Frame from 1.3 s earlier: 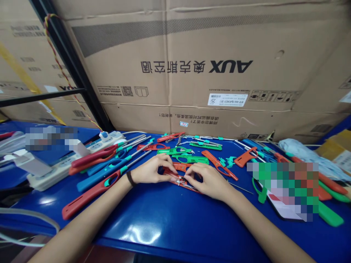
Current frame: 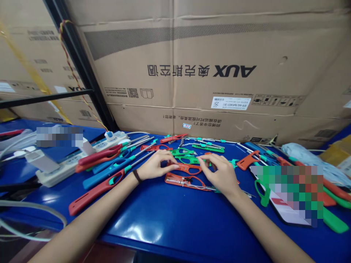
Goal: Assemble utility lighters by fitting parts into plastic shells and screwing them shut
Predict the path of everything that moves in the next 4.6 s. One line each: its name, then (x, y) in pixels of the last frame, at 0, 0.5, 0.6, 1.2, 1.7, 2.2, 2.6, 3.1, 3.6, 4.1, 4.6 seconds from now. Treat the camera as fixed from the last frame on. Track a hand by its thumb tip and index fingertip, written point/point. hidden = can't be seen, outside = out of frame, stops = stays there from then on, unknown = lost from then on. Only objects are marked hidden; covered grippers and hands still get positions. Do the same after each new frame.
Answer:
red lighter shell with mechanism and metal nozzle: (185, 183) (185, 183) (185, 183) (185, 183) (185, 183) (185, 183) (186, 187) (185, 192) (186, 196) (189, 199) (192, 199)
red lighter cover half: (184, 169) (184, 169) (184, 170) (192, 172) stops
small teal plastic trigger: hidden hidden hidden hidden hidden hidden (190, 156) (190, 155) (192, 182) (191, 187) (195, 181)
left hand: (178, 169)/(178, 167) (172, 172)/(175, 169) (171, 174)/(175, 170) (164, 152)/(162, 155) (168, 159)/(173, 157) (168, 157)/(171, 155) (186, 196)/(186, 181) (181, 201)/(184, 187) (189, 181)/(185, 183) (190, 179)/(186, 186) (193, 183)/(191, 187)
right hand: (201, 160)/(198, 161) (208, 154)/(206, 156) (207, 156)/(205, 157) (206, 161)/(203, 161) (207, 161)/(203, 157) (192, 158)/(191, 160) (195, 158)/(192, 158) (192, 157)/(193, 160) (199, 189)/(197, 191) (195, 189)/(193, 179) (195, 185)/(198, 182)

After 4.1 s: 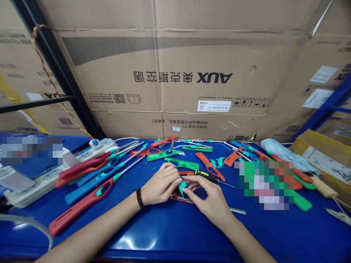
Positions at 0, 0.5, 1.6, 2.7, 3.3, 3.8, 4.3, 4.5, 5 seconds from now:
red lighter shell with mechanism and metal nozzle: (180, 199) (183, 199) (178, 193) (182, 193) (182, 190) stops
small teal plastic trigger: (183, 188) (186, 182) (187, 186) stops
left hand: (181, 181)/(178, 188) (184, 184)/(182, 188) (183, 200)/(182, 190) (181, 197)/(182, 196) (179, 192)/(184, 192) (180, 192)/(183, 190) (180, 195)/(183, 193) stops
right hand: (186, 189)/(183, 180) (186, 185)/(189, 182) (191, 191)/(185, 180) (193, 191)/(184, 181) (196, 186)/(189, 182) (195, 187)/(189, 185) (195, 187)/(189, 188) (195, 188)/(188, 189) (196, 191)/(189, 193)

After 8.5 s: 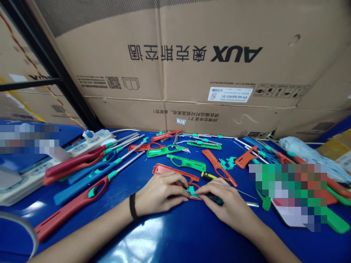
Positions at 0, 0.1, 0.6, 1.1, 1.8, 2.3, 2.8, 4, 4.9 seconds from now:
red lighter shell with mechanism and metal nozzle: (192, 197) (192, 196) (192, 197) (191, 196) (187, 195) (186, 193) (186, 194) (186, 192) (183, 192)
left hand: (187, 199)/(191, 199) (187, 199)/(191, 198) (185, 199)/(191, 199) (185, 199)/(189, 198) (186, 201)/(187, 190) (184, 198)/(186, 189) (185, 199)/(186, 189) (178, 195)/(183, 196) (166, 168)/(170, 165)
right hand: (202, 195)/(196, 196) (201, 195)/(196, 197) (203, 194)/(198, 197) (203, 196)/(197, 199) (201, 196)/(196, 197) (199, 194)/(193, 189) (199, 197)/(193, 200) (196, 202)/(196, 204) (213, 179)/(209, 177)

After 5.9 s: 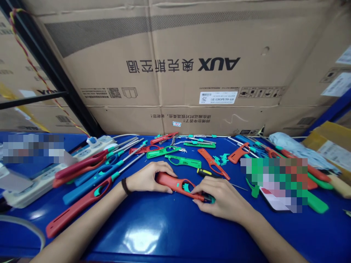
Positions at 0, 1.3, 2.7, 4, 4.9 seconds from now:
small teal plastic trigger: (186, 187) (187, 184) (189, 180) hidden (191, 180)
left hand: (172, 194)/(178, 179) (168, 192)/(173, 181) (174, 190)/(178, 178) stops
right hand: (199, 198)/(193, 196) (200, 192)/(196, 191) (197, 187)/(197, 187) (197, 185)/(191, 182) (198, 188)/(199, 186)

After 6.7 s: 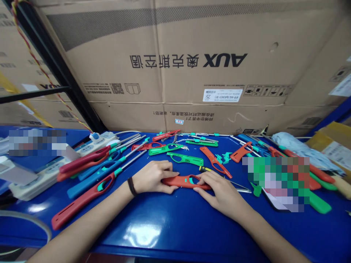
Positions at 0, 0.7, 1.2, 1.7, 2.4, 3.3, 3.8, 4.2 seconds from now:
red lighter shell with mechanism and metal nozzle: (186, 184) (189, 181) (186, 169) (181, 173) (180, 178) (184, 185) (181, 187) (180, 188)
red lighter cover half: (185, 181) (188, 177) (185, 166) (180, 171) (178, 176) (182, 181) (180, 185) (179, 186)
small teal plastic trigger: (191, 180) hidden hidden (182, 173) (181, 178) (187, 184) (190, 187) (188, 189)
left hand: (177, 188)/(180, 176) (181, 182)/(176, 179) (173, 167)/(171, 168) (167, 156)/(158, 169) (170, 160)/(160, 174) (184, 194)/(176, 180) (160, 148)/(162, 151) (155, 167)/(153, 165)
right hand: (198, 188)/(200, 188) (201, 183)/(197, 178) (216, 171)/(212, 165) (203, 175)/(201, 175) (201, 179)/(201, 188) (193, 186)/(191, 186) (198, 182)/(192, 176) (208, 170)/(208, 167)

